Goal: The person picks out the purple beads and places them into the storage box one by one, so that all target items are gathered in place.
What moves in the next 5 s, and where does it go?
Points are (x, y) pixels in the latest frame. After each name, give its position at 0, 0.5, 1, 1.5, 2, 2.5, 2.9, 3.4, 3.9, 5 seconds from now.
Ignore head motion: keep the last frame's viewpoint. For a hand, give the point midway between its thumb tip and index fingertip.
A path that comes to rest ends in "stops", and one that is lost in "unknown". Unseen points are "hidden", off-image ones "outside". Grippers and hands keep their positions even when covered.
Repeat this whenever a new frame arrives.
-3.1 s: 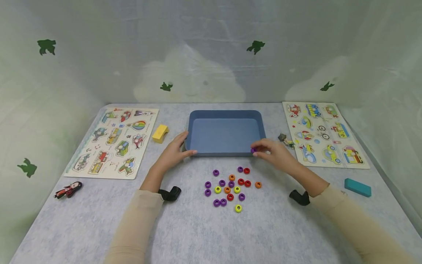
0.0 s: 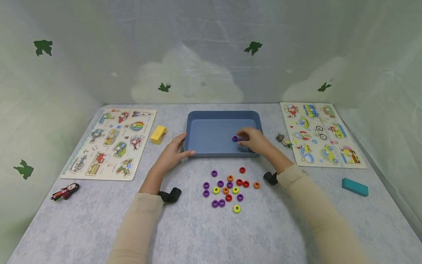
purple bead: (214, 173) (214, 173) (214, 174) (229, 141) (239, 134) stops
purple bead: (240, 197) (240, 197) (240, 197) (240, 197) (240, 197) (240, 197) (240, 197) (240, 198) (242, 169) (233, 133)
right hand: (230, 140) (211, 165) (206, 174) (221, 143) (231, 133) (230, 133) (228, 167) (232, 199) (235, 170) (225, 132)

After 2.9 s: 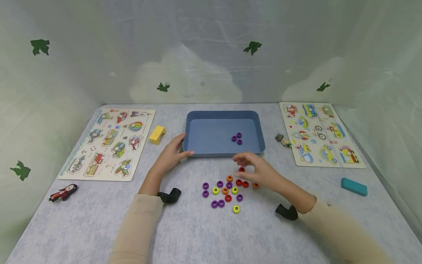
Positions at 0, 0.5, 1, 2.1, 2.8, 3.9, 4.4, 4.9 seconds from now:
purple bead: (239, 197) (240, 198) (242, 170) (233, 133) stops
purple bead: (229, 185) (229, 185) (229, 185) (229, 185) (229, 185) (232, 157) (234, 137) (231, 137)
right hand: (228, 167) (232, 199) (234, 171) (224, 132) (225, 177) (226, 158) (226, 135) (222, 137)

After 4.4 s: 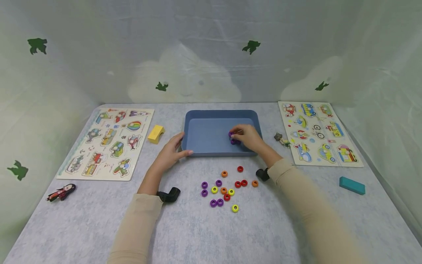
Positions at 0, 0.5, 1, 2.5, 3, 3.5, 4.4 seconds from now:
purple bead: (219, 183) (219, 183) (219, 183) (236, 135) stops
purple bead: (204, 185) (204, 185) (204, 185) (204, 185) (204, 185) (204, 185) (214, 146)
right hand: (224, 134) (221, 136) (214, 166) (228, 135) (220, 139) (198, 178) (207, 147)

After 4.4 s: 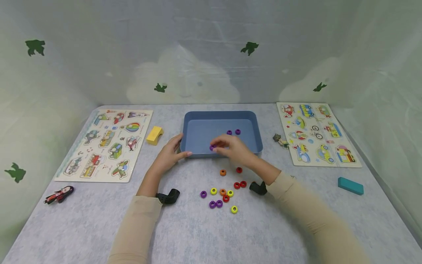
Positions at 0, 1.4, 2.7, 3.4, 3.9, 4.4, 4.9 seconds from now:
purple bead: (213, 147) (220, 137) stops
purple bead: (203, 194) (203, 194) (219, 142) (229, 136) stops
right hand: (206, 148) (198, 158) (213, 144) (222, 135) (217, 151) (213, 200) (212, 198)

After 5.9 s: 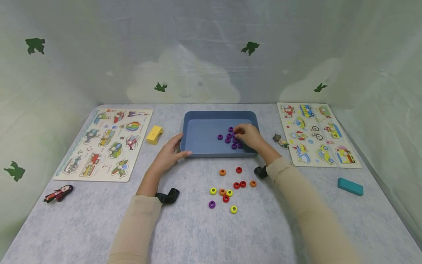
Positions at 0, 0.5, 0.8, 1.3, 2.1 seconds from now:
right hand: (228, 133) (221, 140) (211, 170) (206, 205) unknown

